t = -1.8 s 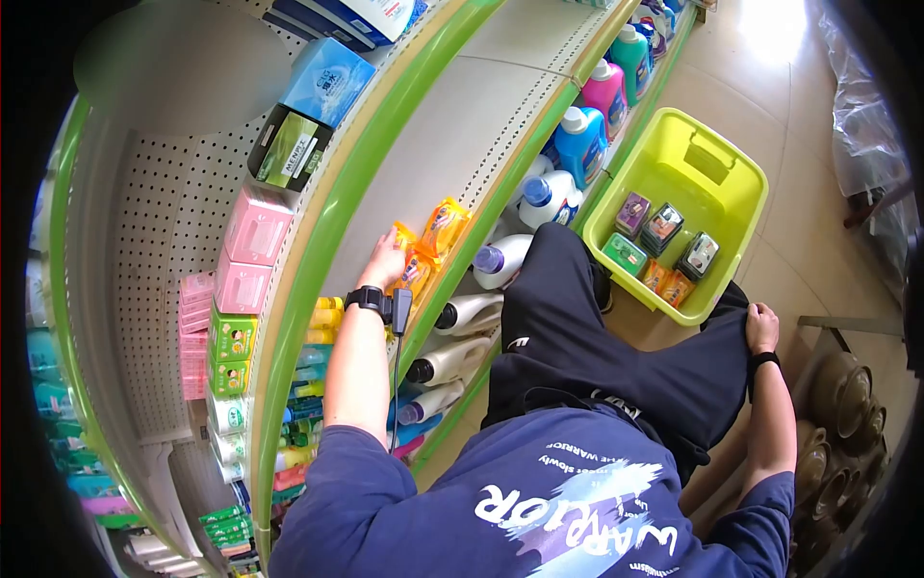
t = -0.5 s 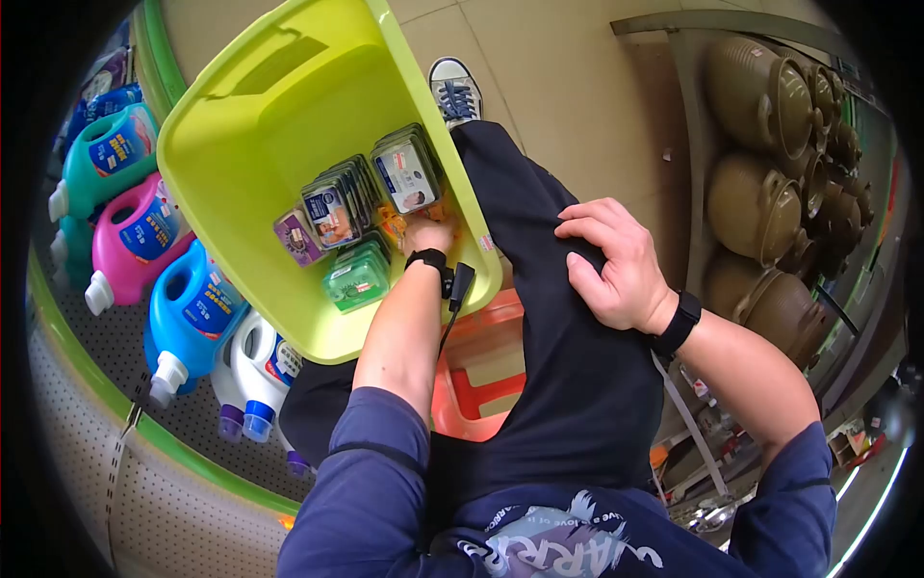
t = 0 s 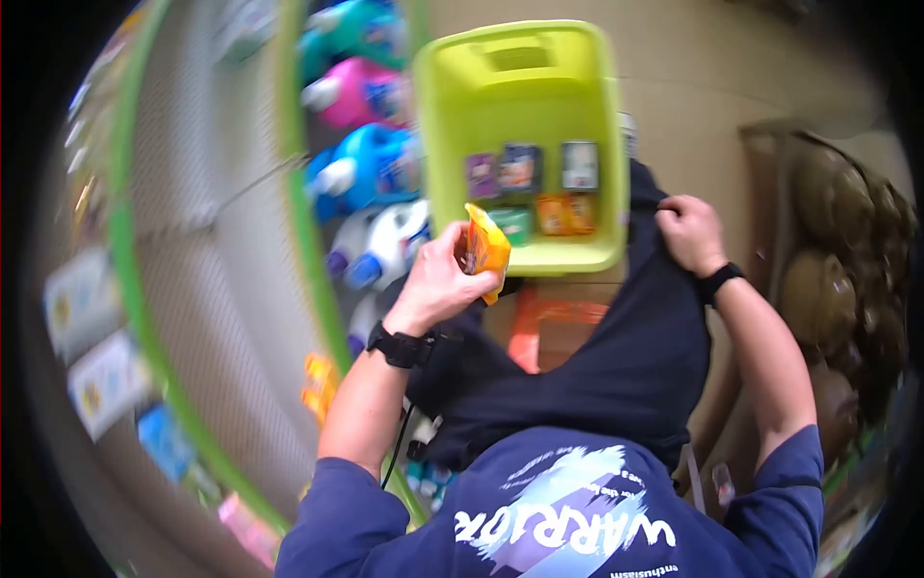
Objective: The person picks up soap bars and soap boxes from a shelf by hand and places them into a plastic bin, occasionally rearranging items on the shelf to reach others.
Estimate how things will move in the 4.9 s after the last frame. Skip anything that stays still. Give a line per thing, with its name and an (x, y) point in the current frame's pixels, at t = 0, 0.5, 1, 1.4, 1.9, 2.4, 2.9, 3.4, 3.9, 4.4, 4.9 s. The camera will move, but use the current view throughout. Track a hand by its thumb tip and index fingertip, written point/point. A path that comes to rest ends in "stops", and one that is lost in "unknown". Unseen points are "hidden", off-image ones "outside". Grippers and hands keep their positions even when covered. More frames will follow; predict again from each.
orange wrapped soap bar: (485, 249) (276, 375) (302, 371) hidden hidden hidden (304, 377) stops
orange wrapped soap bar: (552, 215) (552, 215) (552, 215) (552, 215) (552, 215) (551, 205) (426, 320) (299, 423) (302, 387) hidden hidden
left hand: (494, 271)/(477, 235) (287, 380)/(271, 369) (309, 376)/(295, 364) (332, 359)/(317, 336) (562, 225)/(546, 212) (564, 214)/(544, 205) (451, 336)/(411, 281) (310, 435)/(282, 415) (299, 391)/(289, 375) (277, 394)/(265, 388) (564, 235)/(564, 225)
right hand: (665, 210)/(666, 209) (658, 221)/(668, 218) (662, 231)/(672, 227) (664, 225)/(673, 222) (672, 211)/(674, 207) (680, 209)/(680, 199) (657, 209)/(659, 206) (659, 215)/(667, 209) (665, 218)/(670, 212) (657, 217)/(663, 215) (675, 214)/(675, 215)

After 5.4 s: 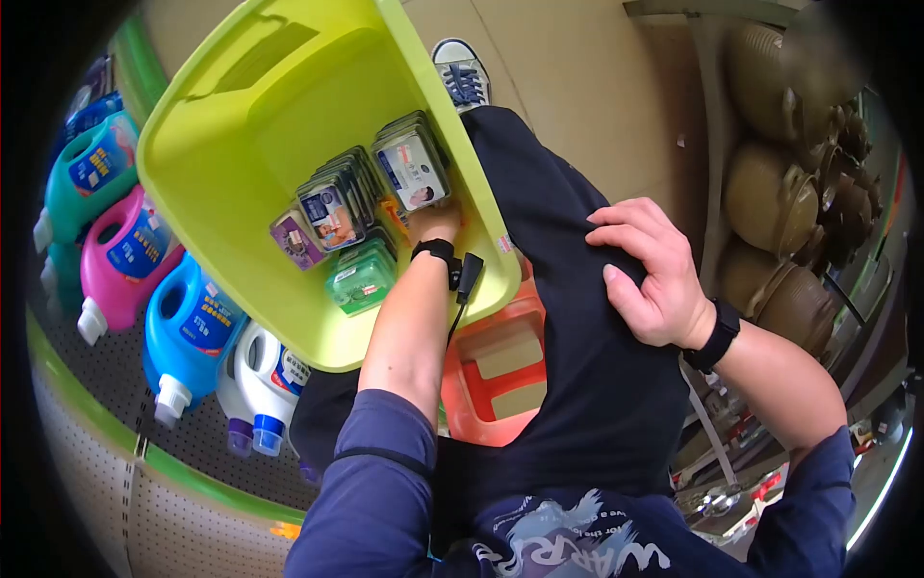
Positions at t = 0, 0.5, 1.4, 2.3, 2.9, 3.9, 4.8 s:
orange wrapped soap bar: (437, 214) (359, 520) (269, 515) (279, 528) stops
orange wrapped soap bar: (396, 217) (396, 217) (396, 217) (396, 217) (400, 213) (278, 570) (288, 527)
left hand: (455, 198)/(433, 200) (383, 519)/(328, 479) (277, 518)/(257, 512) (391, 548)/(385, 552) (425, 214)/(406, 213) (295, 573)/outside (294, 531)/(275, 527)
right hand: (614, 270)/(605, 244) (576, 299)/(578, 274) (581, 317)/(591, 283) (576, 308)/(583, 272) (597, 280)/(594, 244) (559, 306)/(563, 270) (575, 294)/(578, 257)

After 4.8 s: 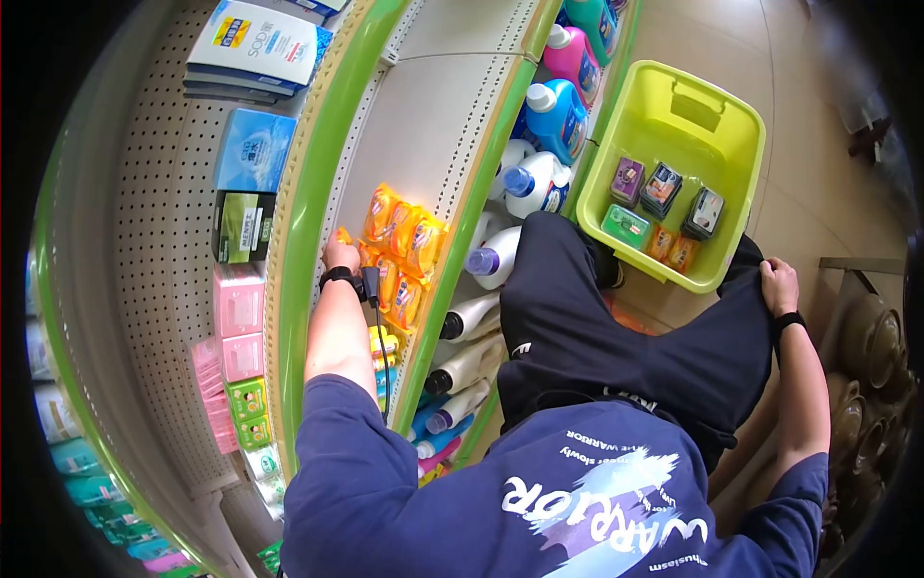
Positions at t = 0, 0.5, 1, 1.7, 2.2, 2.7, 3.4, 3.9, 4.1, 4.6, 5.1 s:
orange wrapped soap bar: (683, 254) (683, 254) (683, 254) (683, 254) (675, 255) (602, 133) (364, 196) stops
left hand: (344, 248)/(337, 229) (355, 222)/(340, 227) (485, 211)/(466, 180) (686, 251)/(679, 244) (684, 265)/(674, 258) (602, 170)/(594, 122) (367, 204)/(360, 187) (347, 185)/(337, 172) (503, 171)/(517, 143) (671, 252)/(663, 248) (665, 257)/(648, 242)

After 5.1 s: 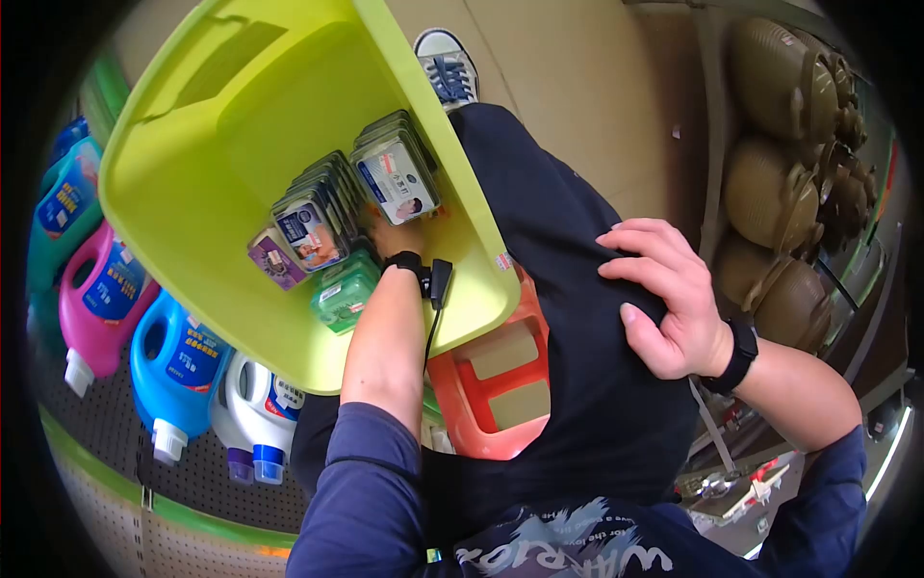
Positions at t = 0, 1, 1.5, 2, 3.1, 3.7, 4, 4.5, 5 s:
orange wrapped soap bar: (384, 224) outside (283, 559) (291, 540) hidden hidden hidden hidden hidden
orange wrapped soap bar: (425, 208) (425, 208) (425, 208) (425, 208) (425, 208) (424, 270) (425, 329) outside (260, 549)
left hand: (416, 212)/(383, 217) outside (291, 559)/(272, 562) (294, 547)/(280, 540) (438, 312)/(423, 293) (449, 199)/(433, 198) (441, 337)/(415, 311) outside (266, 548)/(249, 542)
right hand: (632, 311)/(619, 276) (600, 327)/(602, 288) (602, 300)/(593, 266) (601, 284)/(589, 260) (625, 315)/(616, 293) (637, 310)/(622, 270) (619, 315)/(600, 290) (600, 302)/(592, 273) (601, 298)/(593, 269)

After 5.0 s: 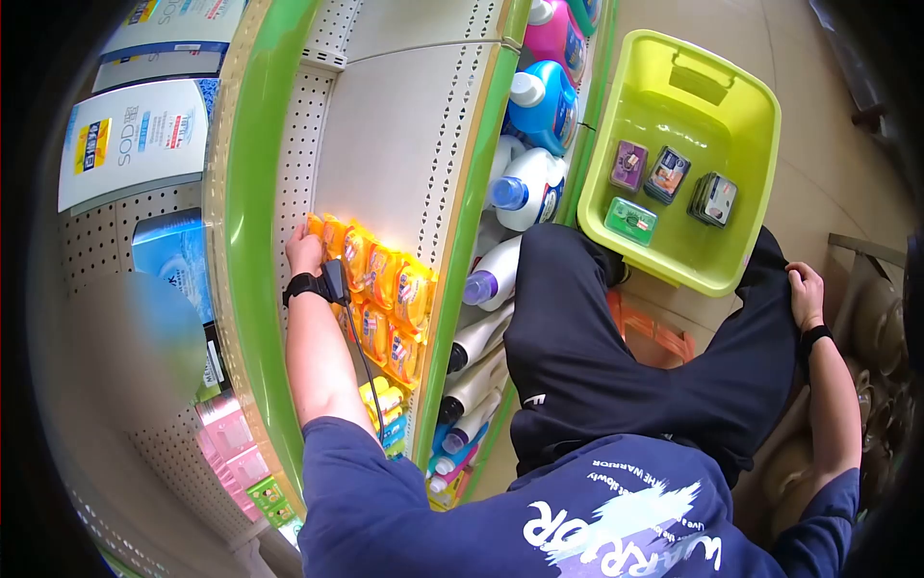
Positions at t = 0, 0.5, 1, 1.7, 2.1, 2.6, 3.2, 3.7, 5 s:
left hand: (317, 238)/(305, 222) (340, 230)/(322, 216) (582, 380)/(580, 347) (446, 359)/(394, 352) (452, 359)/(395, 346) (460, 323)/(402, 305) (442, 365)/(389, 356) (445, 359)/(392, 354) (638, 244)/(639, 215)

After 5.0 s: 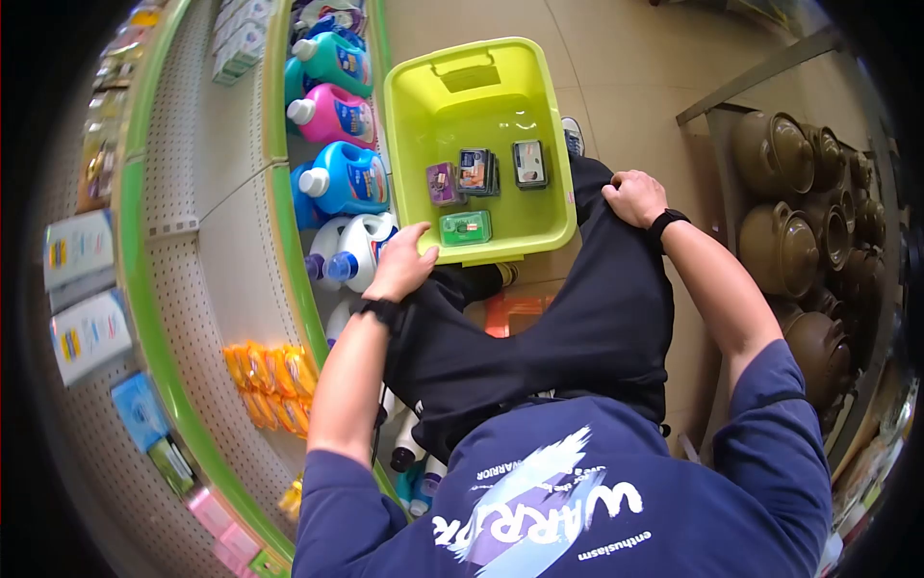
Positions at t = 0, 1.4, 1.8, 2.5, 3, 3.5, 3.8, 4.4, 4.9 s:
green soap boxes: (465, 228) (415, 231) (259, 301) (258, 300) (261, 302) (270, 307) stops
left hand: (434, 251)/(427, 227) (420, 250)/(400, 198) (271, 311)/(242, 285) (254, 286)/(241, 295) (274, 303)/(246, 306) (269, 300)/(231, 301) (402, 238)/(391, 211) (491, 236)/(465, 211) (486, 230)/(457, 207)
right hand: (609, 187)/(615, 186) (595, 174)/(602, 173) (601, 186)/(610, 186) (600, 184)/(608, 186) (599, 185)/(607, 186) (598, 185)/(609, 187) (607, 185)/(613, 188) (613, 174)/(614, 170) (601, 174)/(605, 173)

